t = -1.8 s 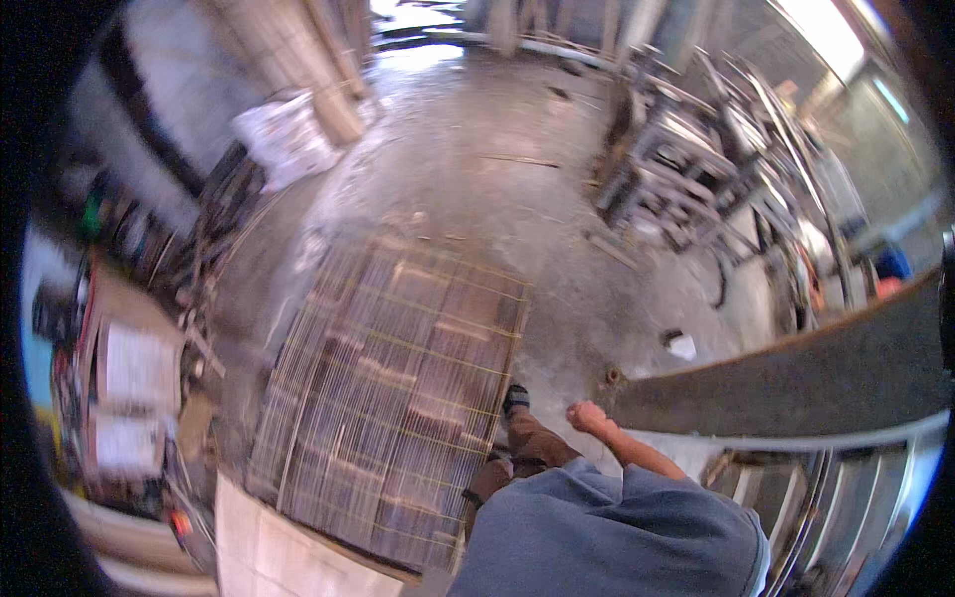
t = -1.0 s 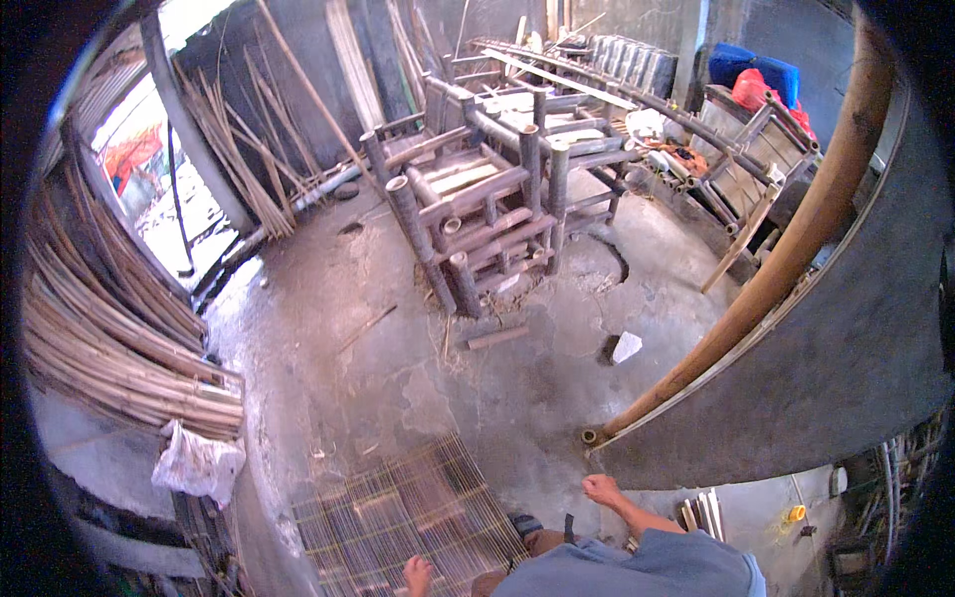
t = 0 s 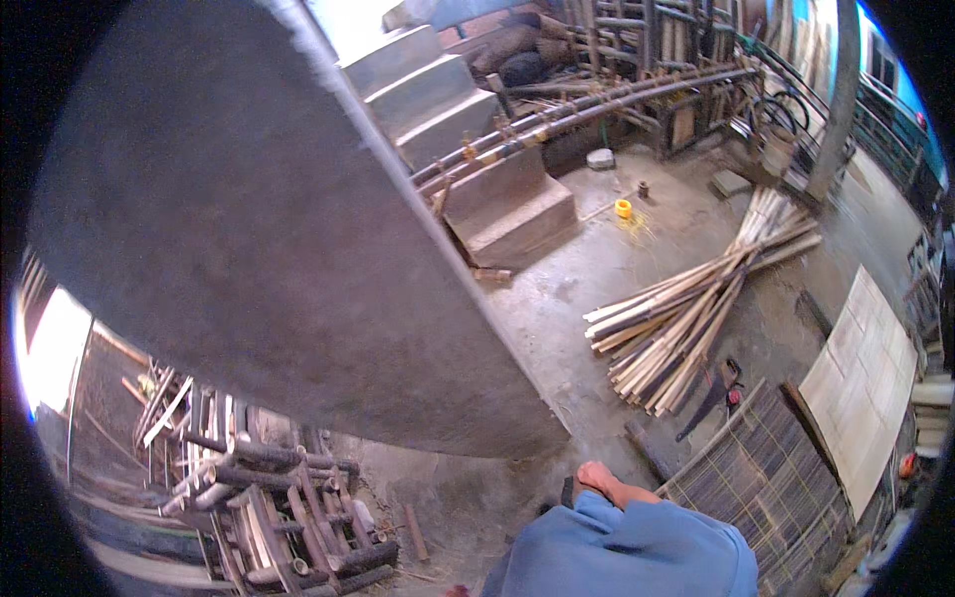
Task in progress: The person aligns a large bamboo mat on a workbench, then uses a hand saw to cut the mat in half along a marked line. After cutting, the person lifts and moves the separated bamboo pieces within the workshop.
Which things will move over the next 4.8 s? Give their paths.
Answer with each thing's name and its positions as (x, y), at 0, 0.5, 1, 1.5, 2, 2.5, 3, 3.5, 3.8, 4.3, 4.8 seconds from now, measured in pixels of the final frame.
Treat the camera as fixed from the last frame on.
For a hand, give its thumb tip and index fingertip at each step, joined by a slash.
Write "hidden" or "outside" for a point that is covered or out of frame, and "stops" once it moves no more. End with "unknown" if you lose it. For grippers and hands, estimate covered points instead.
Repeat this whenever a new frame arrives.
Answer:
left hand: (449, 563)/(455, 568) (332, 459)/(332, 446) (360, 455)/(336, 454) (365, 455)/(371, 430) (441, 446)/(427, 418) (381, 532)/(381, 523) (451, 571)/(460, 575) (368, 496)/(373, 501) (327, 416)/(331, 419) (351, 392)/(353, 399) (422, 316)/(425, 321)
right hand: (576, 473)/(578, 475) (644, 441)/(644, 446) (662, 398)/(664, 405) (643, 400)/(646, 407) (581, 449)/(588, 446) (490, 483)/(497, 480) (425, 445)/(432, 446) (464, 404)/(467, 410) (450, 402)/(458, 408) (455, 382)/(458, 391) (505, 321)/(505, 330)

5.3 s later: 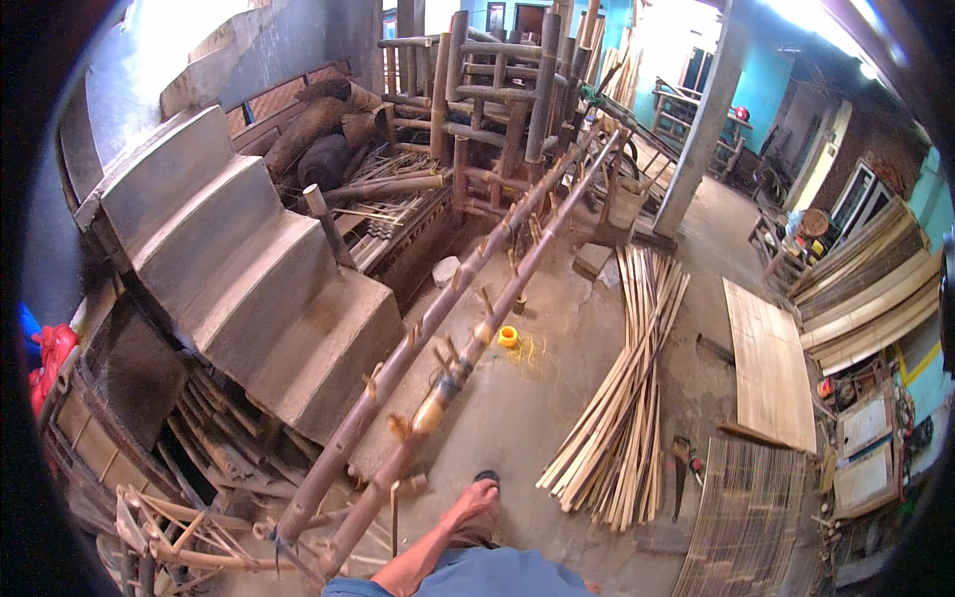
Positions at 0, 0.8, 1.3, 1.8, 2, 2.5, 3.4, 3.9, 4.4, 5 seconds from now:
thin yellow string: (528, 352) (528, 352) (528, 352) (528, 352) (528, 352) (528, 352) (550, 400) (640, 399) (659, 363) (672, 356)
left hand: (494, 489)/(497, 483) (490, 433)/(483, 437) (507, 451)/(497, 446) (531, 427)/(518, 411) (533, 419)/(520, 404) (535, 408)/(522, 395) (538, 397)/(536, 407) (661, 342)/(653, 355) (684, 371)/(675, 378) (603, 356)/(599, 362)
right hand: (572, 579)/(576, 585) (570, 453)/(566, 458) (558, 447)/(554, 452) (553, 438)/(550, 442) (548, 432)/(547, 435) (554, 424)/(556, 425) (547, 412)/(546, 416) (673, 462)/(676, 481) (678, 293)/(669, 295) (698, 306)/(695, 316)

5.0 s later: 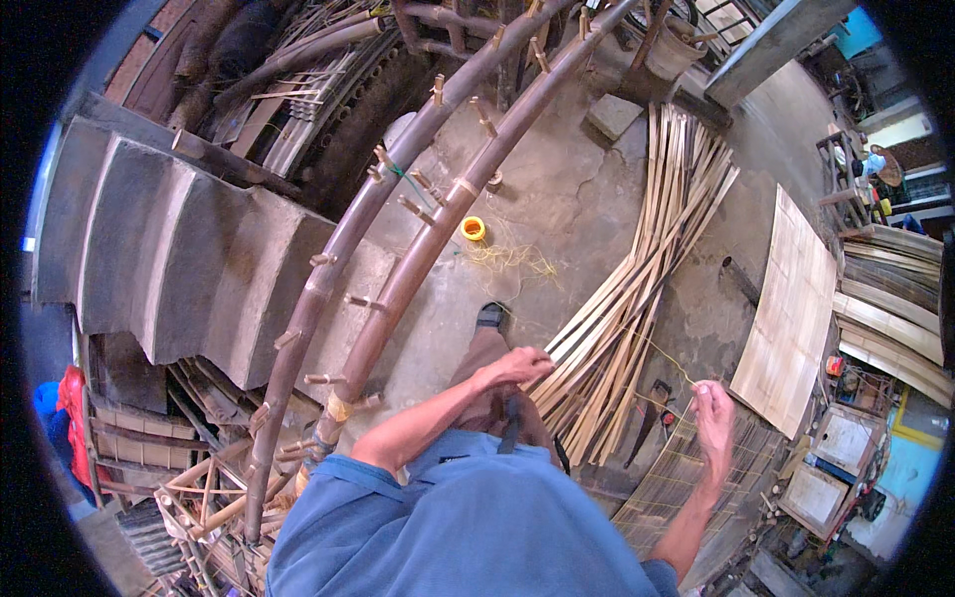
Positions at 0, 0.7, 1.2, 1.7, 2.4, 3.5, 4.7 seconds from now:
thin yellow string: (657, 366) (520, 268) (520, 264) (527, 270) (600, 319) (601, 275) (618, 183)
left hand: (548, 365)/(547, 360) (491, 256)/(484, 259) (474, 251)/(476, 255) (487, 283)/(493, 286) (424, 264)/(423, 271) (578, 295)/(577, 281) (531, 272)/(521, 288)
right hand: (703, 384)/(692, 390) (504, 410)/(515, 402) (508, 396)/(514, 389) (497, 309)/(500, 305) (756, 335)/(747, 341) (622, 271)/(624, 289) (716, 92)/(715, 102)

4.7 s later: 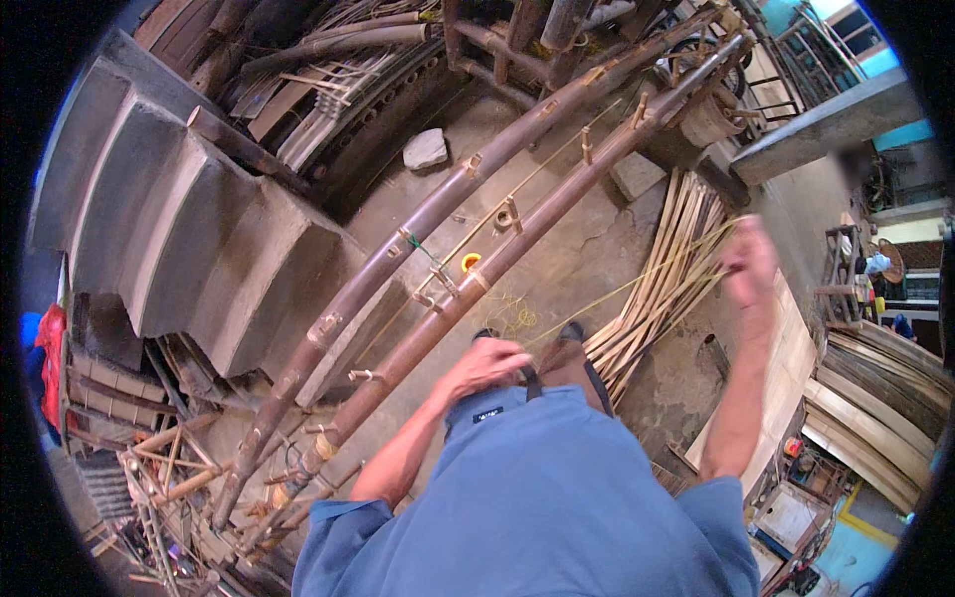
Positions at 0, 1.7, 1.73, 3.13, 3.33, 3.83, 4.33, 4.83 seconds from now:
thin yellow string: (627, 287) (642, 240) (601, 268) (626, 228) (639, 195) (673, 96) (667, 87) (670, 119)
left hand: (524, 360)/(511, 368) (433, 455)/(419, 438) (479, 426)/(455, 410) (644, 230)/(637, 232) (636, 208)/(633, 218) (635, 204)/(627, 213) (648, 192)/(643, 209) (670, 166)/(662, 176)
right hand: (750, 226)/(745, 235) (761, 183)/(759, 187) (744, 190)/(742, 191) (641, 217)/(636, 223) (662, 171)/(659, 178) (736, 50)/(739, 47) (724, 51)/(730, 43) (712, 70)/(715, 57)

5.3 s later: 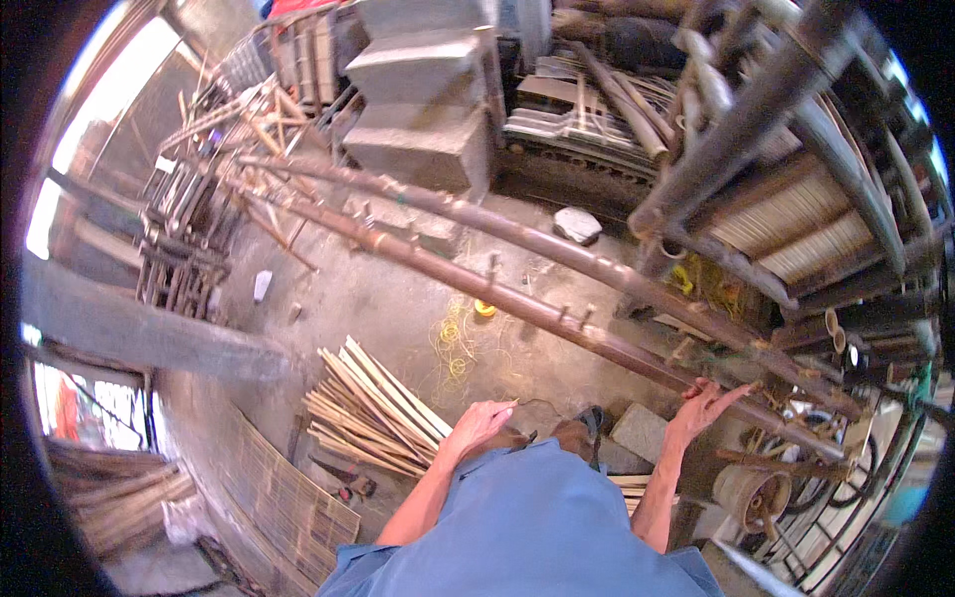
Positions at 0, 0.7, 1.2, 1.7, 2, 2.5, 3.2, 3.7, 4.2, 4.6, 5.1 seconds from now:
thin yellow string: (530, 406) (417, 358) (387, 332) (388, 288) (360, 271) (315, 257) (276, 221) (281, 178) (284, 173) (288, 176) (283, 182)
left hand: (508, 414)/(513, 404) (403, 381)/(410, 368) (379, 364)/(384, 353) (376, 312)/(382, 303) (359, 294)/(368, 292) (307, 276)/(316, 273) (269, 220)/(279, 217) (278, 185)/(283, 190) (279, 177)/(283, 182) (282, 181)/(284, 188) (277, 181)/(276, 178)
right hand: (716, 385)/(746, 387) (569, 292)/(612, 281) (498, 260)/(535, 248) (421, 250)/(450, 230) (369, 227)/(385, 198) (322, 198)/(348, 176) (275, 220)/(282, 220) (281, 172)/(286, 170) (285, 165)/(291, 165) (288, 170)/(295, 169) (288, 179)/(295, 187)

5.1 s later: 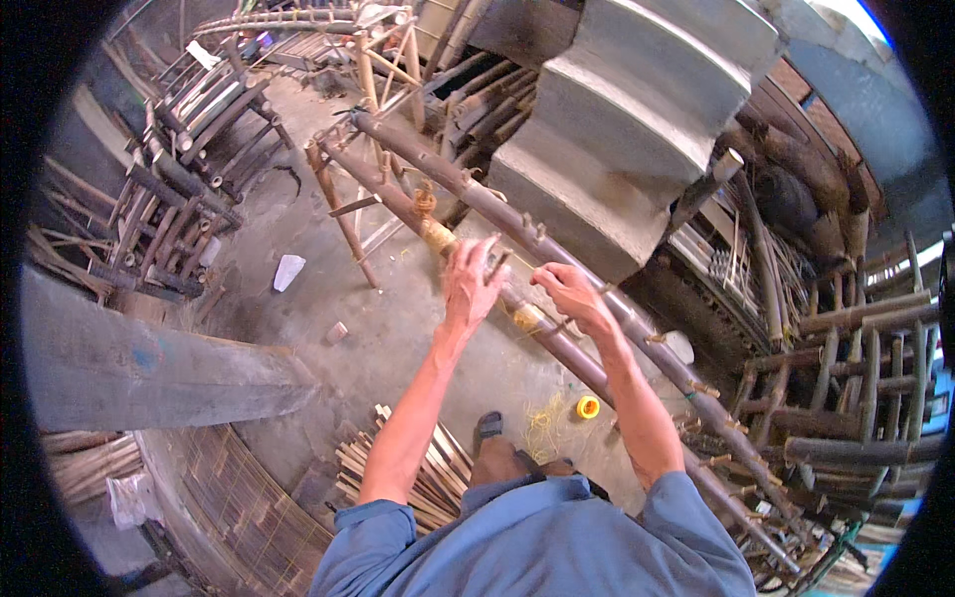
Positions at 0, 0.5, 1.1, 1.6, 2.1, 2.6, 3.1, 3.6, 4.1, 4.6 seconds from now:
thin yellow string: (519, 269) (709, 415) (782, 525) (788, 531) (794, 536) (786, 534) (789, 553) (785, 563) (771, 564) (772, 563)
left hand: (505, 260)/(498, 248) (662, 336)/(652, 327) (777, 424)/(765, 420) (775, 471)/(770, 465) (776, 507)/(770, 504) (753, 500)/(748, 496) (780, 518)/(774, 514) (773, 562)/(767, 565) (751, 566)/(743, 568) (742, 561)/(732, 566)
right hand: (539, 276)/(537, 289) (748, 490)/(736, 498) (773, 589)/(768, 589) (791, 578)/(788, 578) (807, 562)/(807, 562) (805, 556)/(803, 559) (770, 580)/(766, 577) (756, 575)/(755, 570) (793, 558)/(795, 558) (778, 548)/(783, 546)

